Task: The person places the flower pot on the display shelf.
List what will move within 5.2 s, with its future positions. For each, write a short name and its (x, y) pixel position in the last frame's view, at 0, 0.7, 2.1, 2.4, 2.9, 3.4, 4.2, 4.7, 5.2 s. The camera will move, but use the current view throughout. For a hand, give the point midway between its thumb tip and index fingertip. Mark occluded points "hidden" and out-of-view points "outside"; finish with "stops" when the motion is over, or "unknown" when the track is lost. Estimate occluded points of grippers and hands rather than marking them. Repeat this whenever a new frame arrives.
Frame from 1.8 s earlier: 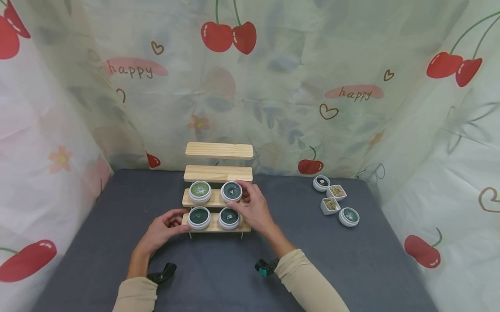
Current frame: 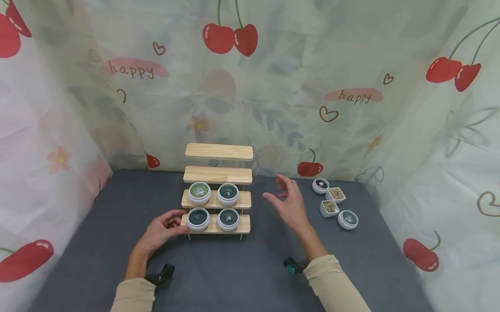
round white pot with teal top: (348, 219) hidden (349, 220) (348, 219) (350, 218) (354, 205) (309, 177) (277, 167) (240, 164)
right hand: (270, 183) (322, 189) (345, 214) (344, 215) (348, 213) (352, 199) (308, 175) (276, 166) (239, 163)

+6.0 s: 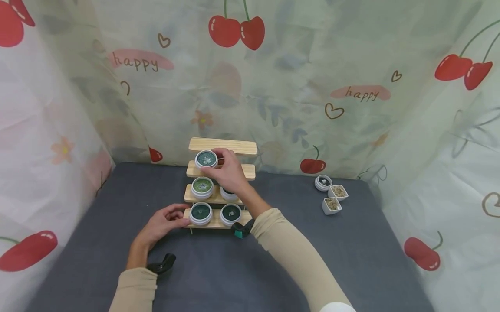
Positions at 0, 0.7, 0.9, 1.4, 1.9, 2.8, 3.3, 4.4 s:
right hand: (209, 159) (206, 161) (206, 162) (207, 161) (216, 157) (277, 164) (311, 177) (330, 200)

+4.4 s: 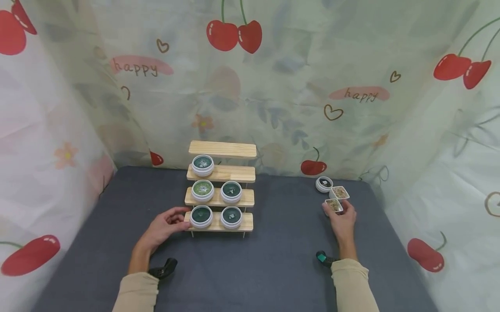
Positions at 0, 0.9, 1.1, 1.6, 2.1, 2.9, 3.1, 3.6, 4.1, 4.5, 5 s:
square white pot with pebbles: (333, 206) (333, 207) (333, 207) (334, 207) (324, 197) (291, 177) (280, 174) (255, 168) (239, 165) (234, 165) (234, 165)
right hand: (331, 201) (328, 203) (329, 203) (329, 202) (321, 192) (290, 175) (280, 172) (255, 166) (241, 163) (236, 163) (237, 164)

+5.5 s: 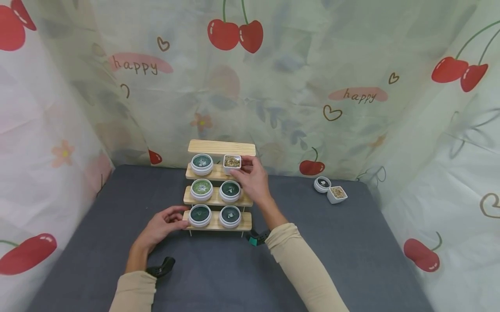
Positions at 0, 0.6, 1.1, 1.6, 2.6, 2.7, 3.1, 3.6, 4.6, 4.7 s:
square white pot with pebbles: (337, 194) (337, 194) (337, 194) (337, 195) (337, 195) (337, 195) (337, 196) (337, 197) (334, 185) (332, 182)
right hand: (237, 164) (250, 161) (286, 167) (316, 180) (335, 195) (336, 196) (334, 197) (334, 197) (333, 185) (332, 182)

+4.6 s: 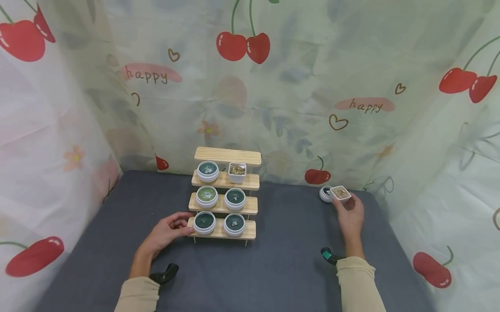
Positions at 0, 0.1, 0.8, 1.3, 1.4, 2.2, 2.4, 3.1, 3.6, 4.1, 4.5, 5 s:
square white pot with pebbles: (340, 194) (338, 191) (316, 165) (290, 148) (283, 146) (233, 138) (225, 139) (210, 144) stops
right hand: (339, 194) (338, 191) (318, 166) (293, 150) (287, 147) (239, 140) (232, 141) (217, 143) (218, 144) (222, 141) (237, 144) (269, 157)

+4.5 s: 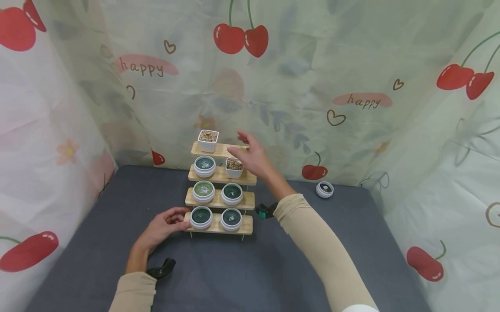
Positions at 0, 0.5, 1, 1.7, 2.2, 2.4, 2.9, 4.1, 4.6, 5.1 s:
round white pot with black top: (325, 189) (325, 189) (325, 189) (325, 189) (325, 189) (325, 189) (324, 191) (322, 191) (314, 181) (302, 162)
right hand: (234, 140) (267, 153) (294, 172) (322, 186) (325, 188) (324, 189) (323, 189) (321, 189) (312, 179) (300, 160)

